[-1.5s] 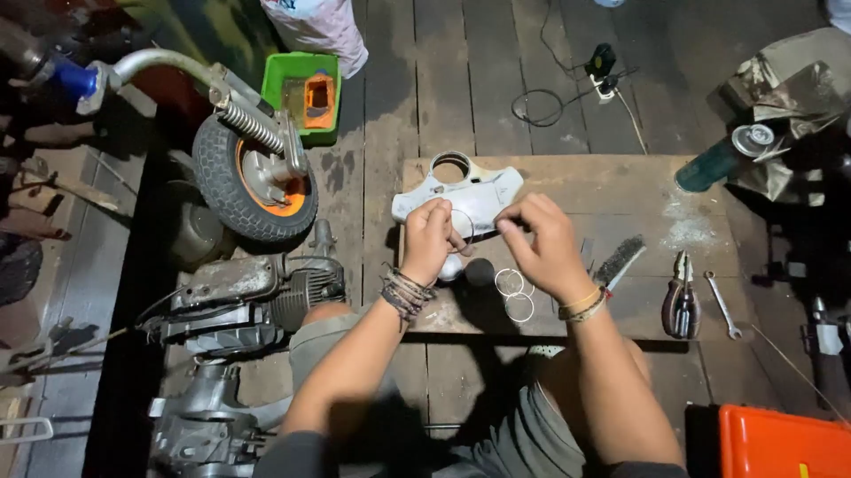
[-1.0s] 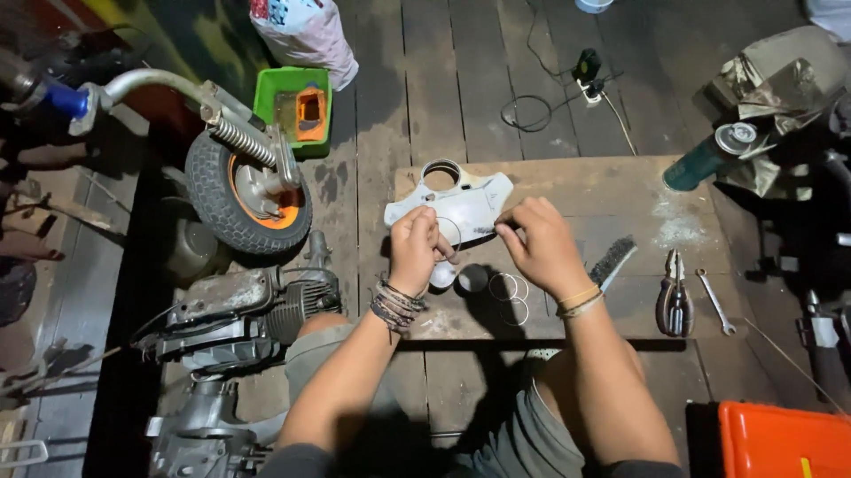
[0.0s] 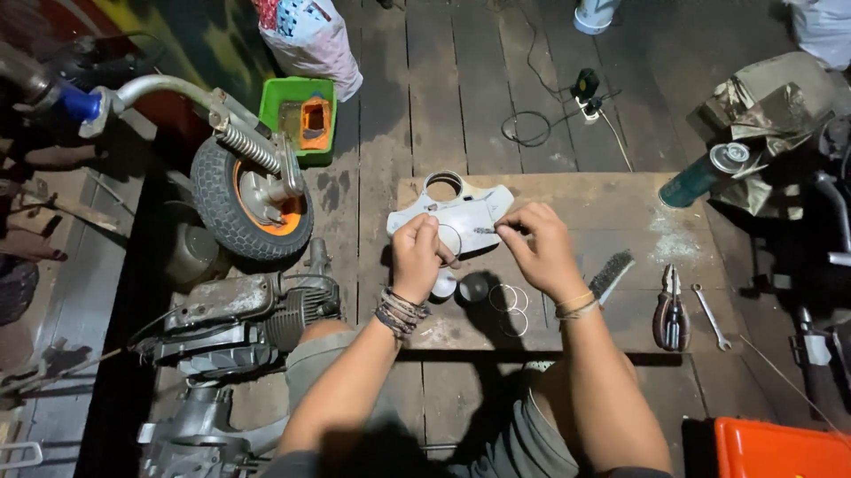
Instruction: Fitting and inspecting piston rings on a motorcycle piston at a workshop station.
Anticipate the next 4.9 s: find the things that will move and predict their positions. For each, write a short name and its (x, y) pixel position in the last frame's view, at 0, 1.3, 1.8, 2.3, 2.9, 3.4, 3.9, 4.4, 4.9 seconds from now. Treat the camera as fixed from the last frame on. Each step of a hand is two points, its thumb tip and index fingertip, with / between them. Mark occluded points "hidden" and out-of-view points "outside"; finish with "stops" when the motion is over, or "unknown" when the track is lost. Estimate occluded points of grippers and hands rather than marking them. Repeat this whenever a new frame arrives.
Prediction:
thin dark piston ring: (445, 242) (449, 245) (454, 249) stops
small dark metal file: (497, 230) (507, 228) (507, 233) (492, 237) (501, 233) (499, 227) (495, 239) (498, 237) (488, 244)
left hand: (434, 220)/(437, 248) (441, 224)/(439, 246) (448, 227)/(446, 248) (448, 226)/(445, 248) (450, 231)/(449, 251) stops
right hand: (498, 227)/(499, 223) (510, 228)/(510, 226) (498, 240)/(497, 236) (493, 236)/(491, 235) (500, 231)/(496, 230) (501, 226)/(500, 223) (492, 237)/(489, 235) stops

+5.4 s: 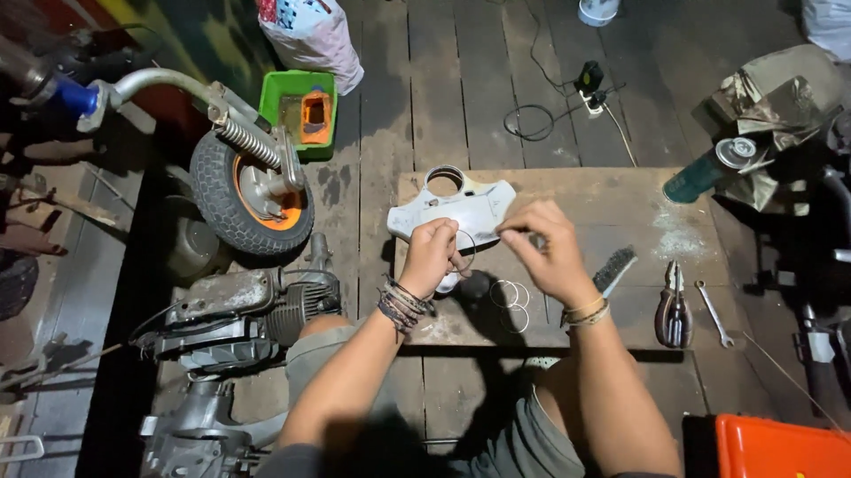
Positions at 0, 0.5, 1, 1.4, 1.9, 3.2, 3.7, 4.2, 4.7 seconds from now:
thin dark piston ring: (459, 248) (453, 248) (456, 240) (462, 250) (466, 230) (440, 234) stops
small dark metal file: (505, 234) (503, 224) (496, 224) (499, 231) (513, 223) (484, 236) (484, 235) (492, 227) (483, 238)
left hand: (456, 225)/(451, 247) (447, 225)/(443, 246) (445, 217)/(444, 240) (456, 219)/(456, 248) (454, 220)/(459, 205) (423, 211)/(444, 213) (434, 214)/(454, 217) (422, 209)/(441, 212) (428, 214)/(448, 217)
right hand: (501, 233)/(498, 232) (504, 223)/(504, 222) (504, 221)/(496, 218) (468, 241)/(474, 235) (484, 231)/(486, 237) (491, 232)/(487, 249) (488, 228)/(478, 238) (496, 229)/(496, 222) (486, 240)/(484, 234)

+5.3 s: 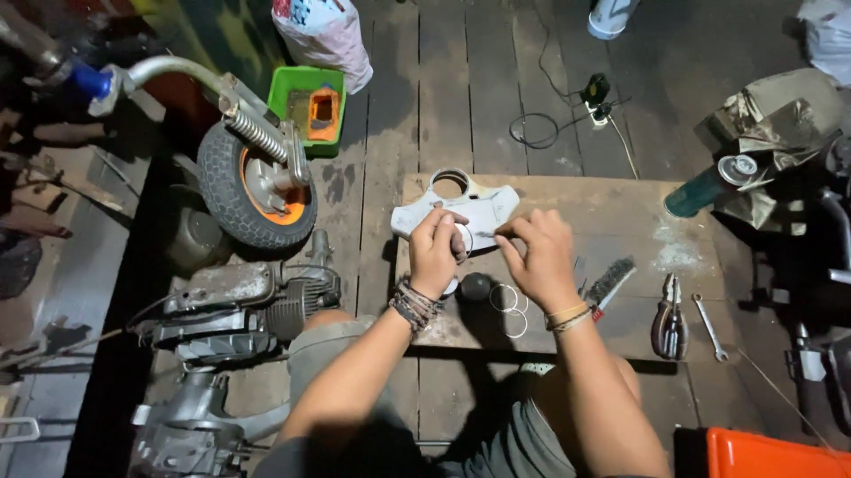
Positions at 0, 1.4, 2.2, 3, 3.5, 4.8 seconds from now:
thin dark piston ring: (457, 240) (453, 233) (444, 216) (447, 219) (445, 224) (450, 227)
small dark metal file: (495, 235) (485, 233) (475, 218) (489, 211) (485, 216) (515, 207)
left hand: (447, 215)/(465, 222) (442, 206)/(463, 211) (442, 191)/(461, 197) (447, 195)/(465, 201) (438, 198)/(459, 208) (446, 201)/(466, 208)
right hand: (498, 238)/(499, 236) (489, 235)/(488, 233) (478, 217)/(477, 216) (495, 216)/(495, 212) (488, 219)/(487, 218) (513, 209)/(509, 192)

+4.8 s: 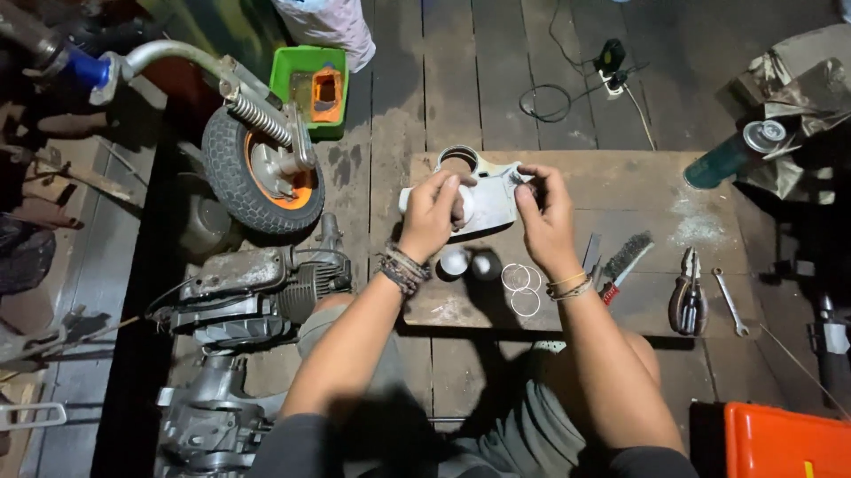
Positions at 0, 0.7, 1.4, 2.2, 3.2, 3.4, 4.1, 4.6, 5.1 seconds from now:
thin dark piston ring: (459, 204) (476, 203) (474, 205) (468, 199) (502, 221) (499, 222) (475, 204) (517, 199) (511, 201)
small dark metal file: (527, 182) (519, 197) (526, 199) (524, 198) (537, 208) (544, 206) (530, 196) (552, 198) (553, 201)
left hand: (455, 178)/(475, 184) (462, 189)/(479, 200) (457, 187)/(476, 186) (461, 187)/(482, 196) (521, 231)/(525, 194) (517, 229)/(515, 191) (499, 229)/(481, 175) (523, 236)/(473, 154) (488, 201)/(491, 185)
right hand: (524, 183)/(520, 166) (512, 210)/(510, 199) (533, 198)/(528, 196) (536, 204)/(517, 194) (513, 211)/(513, 221) (524, 213)/(515, 212) (539, 201)/(530, 202) (528, 206)/(529, 208) (529, 209)/(526, 212)

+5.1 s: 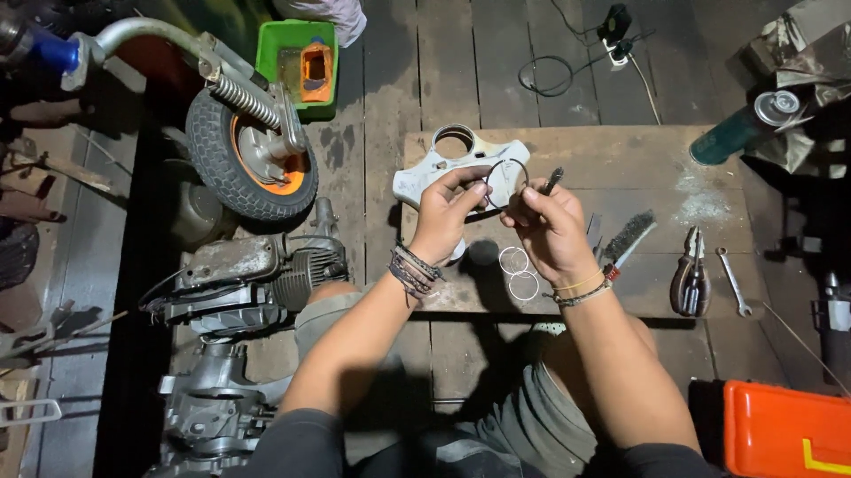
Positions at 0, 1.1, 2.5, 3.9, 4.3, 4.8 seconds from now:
thin dark piston ring: (507, 183) (468, 202) (470, 204) (473, 209) (475, 188) (515, 188)
small dark metal file: (551, 183) (511, 193) (525, 180) (532, 182) (528, 190) (570, 188)
left hand: (483, 184)/(486, 167) (462, 174)/(476, 196) (466, 176)/(475, 206) (467, 181)/(474, 207) (453, 168)/(467, 184) (515, 221)/(506, 173)
right hand: (525, 192)/(523, 195) (508, 196)/(505, 197) (528, 179)/(524, 180) (514, 182)/(529, 177) (506, 194)/(504, 199) (537, 186)/(534, 191)

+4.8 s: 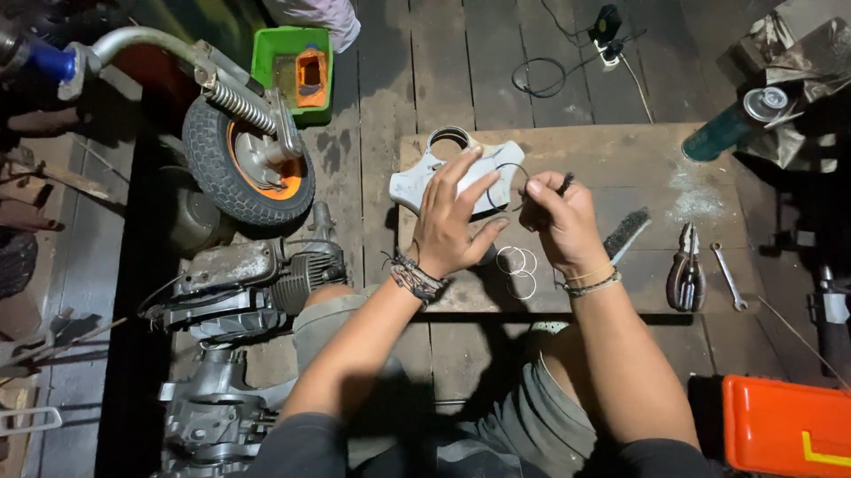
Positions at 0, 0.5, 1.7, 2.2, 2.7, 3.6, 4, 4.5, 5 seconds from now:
thin dark piston ring: (509, 187) (524, 206) (428, 164) (425, 158) (433, 163) (430, 183) (424, 187) (401, 179) (400, 174)
grey metal piston: (484, 255) hidden (480, 248) (490, 232) (481, 194) (470, 211) (464, 212) (451, 213) (448, 212)
left hand: (509, 220)/(499, 172) (514, 231)/(490, 167) (448, 161)/(420, 145) (448, 169)/(409, 138) (450, 170)/(424, 138) (454, 202)/(411, 158) (444, 209)/(404, 163) (418, 193)/(387, 154) (409, 188)/(385, 151)
right hand: (531, 184)/(528, 190) (536, 196)/(527, 198) (486, 259)/(491, 223) (482, 251)/(495, 217) (488, 213)/(508, 151) (483, 237)/(480, 173) (480, 225)/(460, 184) (473, 232)/(456, 185) (479, 215)/(448, 193)

